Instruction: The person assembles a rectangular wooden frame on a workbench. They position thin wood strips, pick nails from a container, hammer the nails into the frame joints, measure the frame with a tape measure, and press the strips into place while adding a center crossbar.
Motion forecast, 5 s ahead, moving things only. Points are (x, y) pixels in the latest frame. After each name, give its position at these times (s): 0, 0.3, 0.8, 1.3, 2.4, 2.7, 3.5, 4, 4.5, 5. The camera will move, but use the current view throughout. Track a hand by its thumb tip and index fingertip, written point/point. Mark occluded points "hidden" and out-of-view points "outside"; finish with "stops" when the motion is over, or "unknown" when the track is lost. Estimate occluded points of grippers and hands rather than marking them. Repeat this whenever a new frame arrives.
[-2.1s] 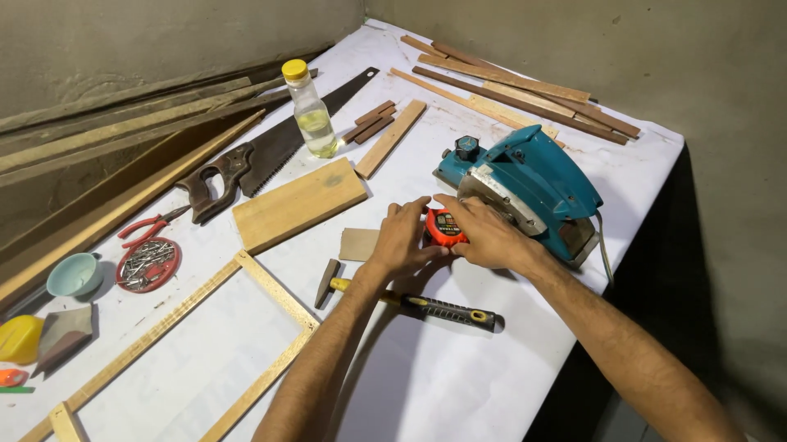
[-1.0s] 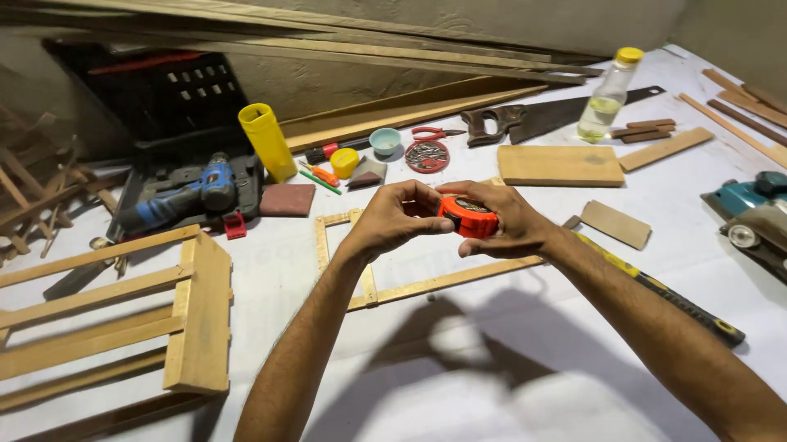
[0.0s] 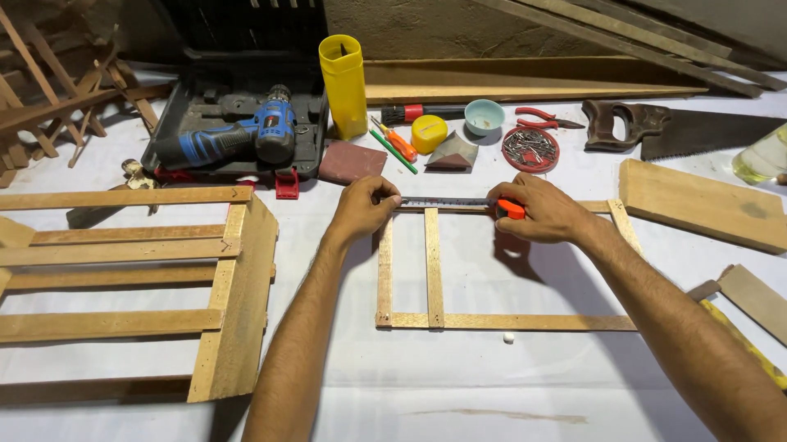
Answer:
orange tape measure: (509, 209) (507, 211) (501, 207) (498, 209) (494, 213) (494, 213) (493, 213) (495, 211) (505, 191) (541, 206)
left hand: (398, 200)/(394, 196) (399, 202)/(395, 198) (381, 196)/(382, 188) (392, 219)/(389, 215) (449, 268)/(445, 240) (449, 269)/(443, 240) (450, 269)/(444, 240) (449, 268)/(444, 240) (394, 231)/(395, 227) (435, 213)/(415, 195)
right hand: (500, 225)/(494, 199) (498, 227)/(492, 203) (495, 228)/(491, 203) (494, 230)/(491, 204) (489, 232)/(489, 204) (489, 232)/(489, 204) (487, 232)/(488, 205) (488, 232)/(488, 203) (497, 214)/(493, 195) (544, 238)/(532, 215)

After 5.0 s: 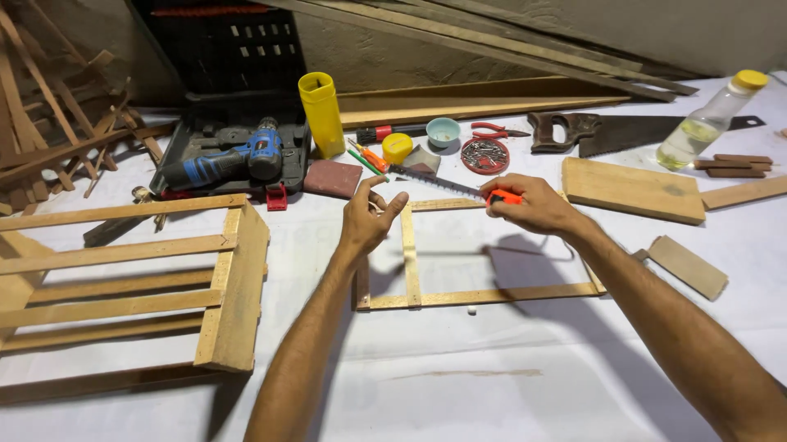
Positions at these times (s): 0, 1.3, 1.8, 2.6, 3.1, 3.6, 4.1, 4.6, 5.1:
orange tape measure: (503, 198) (724, 331) (764, 342) stops
small metal nail: hidden hidden hidden hidden hidden hidden hidden (488, 143) (513, 146)
left hand: (402, 196)/(386, 184) (743, 296)/(736, 292) (674, 275)/(673, 269) (484, 189)/(481, 187) (456, 167)/(452, 167) (462, 143)/(459, 143) (467, 136)/(464, 135) (478, 134)/(476, 132) (518, 141)/(517, 120)
right hand: (493, 209)/(484, 193) (766, 331)/outside (711, 298)/(743, 274) (510, 221)/(518, 207) (504, 181)/(506, 179) (485, 150)/(482, 148) (486, 152)/(489, 150) (493, 145)/(496, 149) (523, 145)/(517, 154)

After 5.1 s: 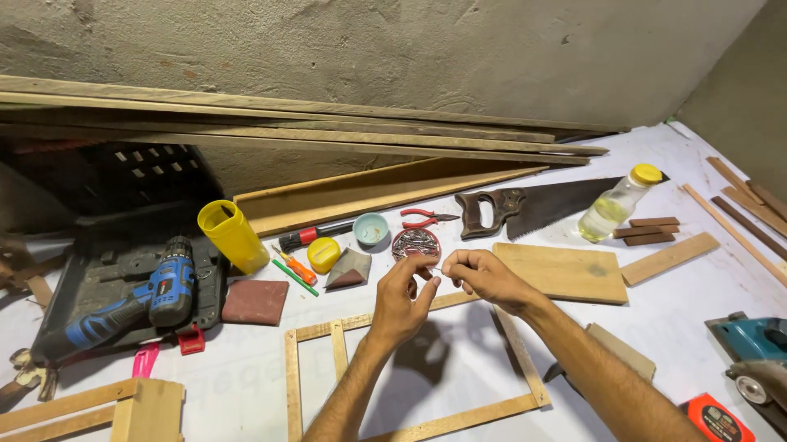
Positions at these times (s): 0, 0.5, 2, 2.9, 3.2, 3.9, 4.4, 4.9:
hammer with yellow and black handle: (553, 372) (553, 372) (634, 379) (378, 330) (374, 325) stops
small metal nail: (438, 269) (529, 343) (524, 355) (289, 353) (313, 340) (318, 325) stops
left hand: (438, 280)/(434, 259) (519, 360)/(519, 340) (513, 342)/(511, 330) (291, 346)/(293, 339) (314, 330)/(314, 323) (320, 320)/(321, 317) stops
right hand: (447, 268)/(443, 275) (529, 310)/(532, 325) (620, 365)/(609, 366) (335, 358)/(361, 323) (333, 363)/(360, 318) (334, 362)/(369, 316) stops

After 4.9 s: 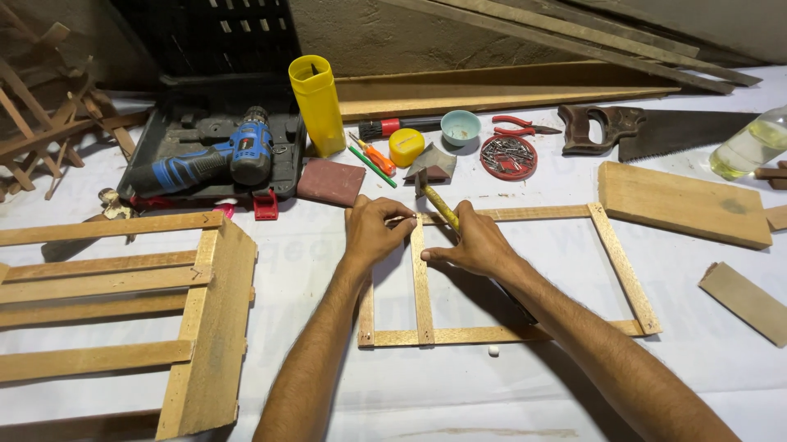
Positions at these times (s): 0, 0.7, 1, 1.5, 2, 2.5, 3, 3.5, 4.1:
hammer with yellow and black handle: (469, 236) (484, 239) (490, 220) (488, 218) (482, 235) (495, 247) (645, 272) (727, 383) (732, 386)
left hand: (416, 224)/(411, 220) (419, 237)/(407, 214) (418, 238)/(406, 216) (418, 238)/(407, 216) (417, 238)/(407, 216) (414, 235)/(403, 214) (533, 237)/(522, 204) (656, 303)/(659, 297) (700, 314)/(723, 274)
right hand: (423, 259)/(460, 225) (463, 231)/(460, 206) (476, 221)/(466, 177) (473, 214)/(463, 168) (466, 228)/(457, 184) (476, 235)/(470, 207) (618, 262)/(623, 232) (702, 367)/(711, 354) (739, 344)/(767, 306)

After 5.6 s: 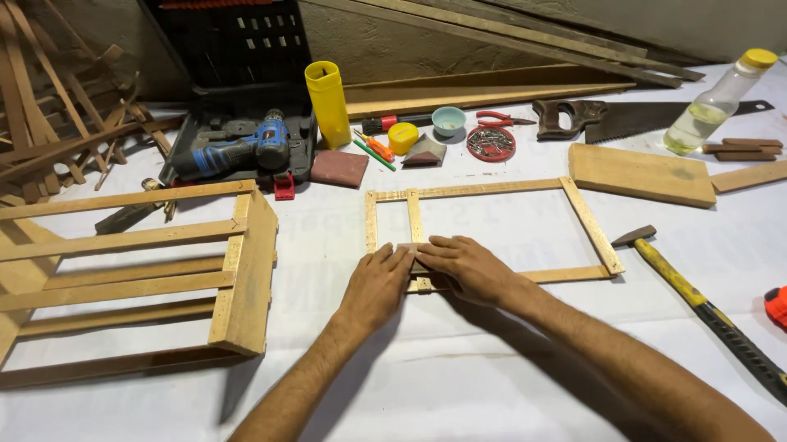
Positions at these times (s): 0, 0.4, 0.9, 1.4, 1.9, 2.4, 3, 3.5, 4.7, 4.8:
beige sandpaper piece: (414, 257) (412, 238) (412, 229) (422, 262) (415, 223) (416, 231) (419, 238) (416, 217) (412, 217) (413, 231)
left hand: (403, 275)/(409, 249) (389, 263)/(404, 227) (393, 243)/(404, 222) (400, 283)/(413, 252) (402, 235)/(409, 215) (397, 251)/(413, 224) (402, 256)/(409, 228) (401, 234)/(410, 214) (399, 235)/(403, 217) (397, 248)/(404, 229)
right hand: (437, 281)/(416, 255) (444, 258)/(413, 233) (437, 247)/(410, 226) (447, 286)/(423, 259) (435, 239)/(417, 222) (455, 257)/(421, 232) (453, 257)/(421, 236) (438, 235)/(423, 218) (437, 234)/(418, 217) (445, 246)/(420, 231)

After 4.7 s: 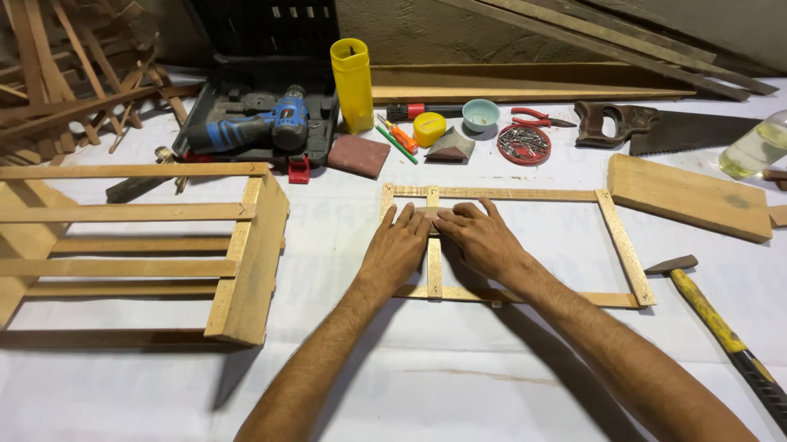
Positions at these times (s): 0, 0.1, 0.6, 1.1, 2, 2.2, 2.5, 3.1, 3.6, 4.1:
beige sandpaper piece: (432, 220) (431, 235) (430, 264) (439, 221) (760, 277) (778, 279) (762, 295) stops
left hand: (415, 237)/(422, 218) (413, 252)/(421, 232) (410, 280)/(418, 258) (421, 234)/(421, 227) (713, 263)/(691, 263) (736, 265)/(711, 264) (714, 253)/(696, 251) (626, 222)/(629, 219) (446, 249)/(448, 238) (427, 314)/(414, 289)
right hand: (456, 240)/(438, 220) (464, 255)/(438, 235) (456, 290)/(432, 262) (469, 229)/(444, 213) outside outside outside (684, 246)/(692, 224) (498, 270)/(500, 247) (438, 310)/(448, 278)

